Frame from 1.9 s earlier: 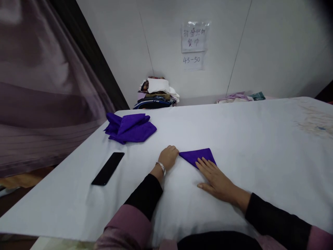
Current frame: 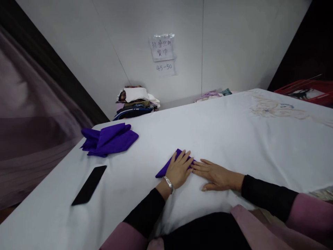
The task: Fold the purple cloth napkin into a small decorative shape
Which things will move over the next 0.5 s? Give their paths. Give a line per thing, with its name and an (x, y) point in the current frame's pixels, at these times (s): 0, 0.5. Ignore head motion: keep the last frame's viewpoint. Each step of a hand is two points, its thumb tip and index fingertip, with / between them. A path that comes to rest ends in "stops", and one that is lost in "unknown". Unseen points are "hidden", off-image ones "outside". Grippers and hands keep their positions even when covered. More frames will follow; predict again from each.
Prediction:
right hand: (205, 191)/(191, 171) (209, 166)/(205, 166)

